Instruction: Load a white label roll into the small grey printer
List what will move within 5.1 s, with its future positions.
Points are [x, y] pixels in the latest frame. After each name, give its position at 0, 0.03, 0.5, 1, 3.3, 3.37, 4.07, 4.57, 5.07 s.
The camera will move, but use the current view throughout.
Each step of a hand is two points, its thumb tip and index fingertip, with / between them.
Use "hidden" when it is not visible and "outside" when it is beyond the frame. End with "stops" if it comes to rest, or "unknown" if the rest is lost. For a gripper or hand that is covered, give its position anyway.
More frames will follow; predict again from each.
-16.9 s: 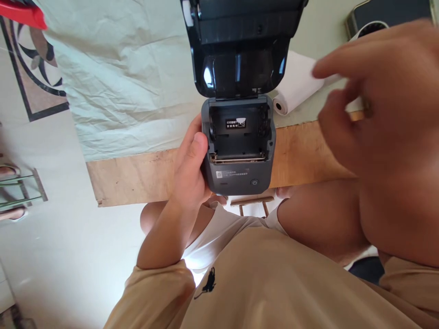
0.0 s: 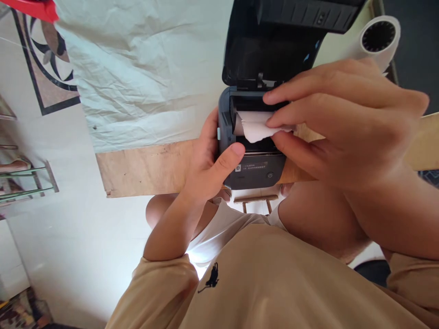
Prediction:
small white label roll: [257, 125] [256, 126] [257, 137] hidden [282, 136] [383, 81] [307, 101] stops
large white roll with black core: [370, 46] [370, 46] [370, 46] [370, 46] [370, 46] [370, 46] [370, 46] [367, 53] [374, 67]
left hand: [237, 129]/[240, 115] [235, 129]/[241, 115] [245, 161]/[232, 105] unknown

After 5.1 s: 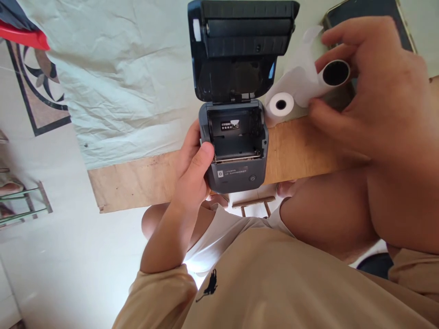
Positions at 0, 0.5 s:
right hand: [314, 102]/[322, 37] [305, 104]/[332, 45]

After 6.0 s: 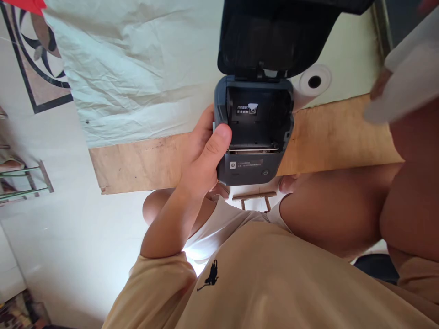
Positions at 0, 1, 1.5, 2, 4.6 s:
small white label roll: [310, 86] [310, 86] [304, 98] [304, 109] hidden
large white roll with black core: hidden [363, 41] [376, 32] stops

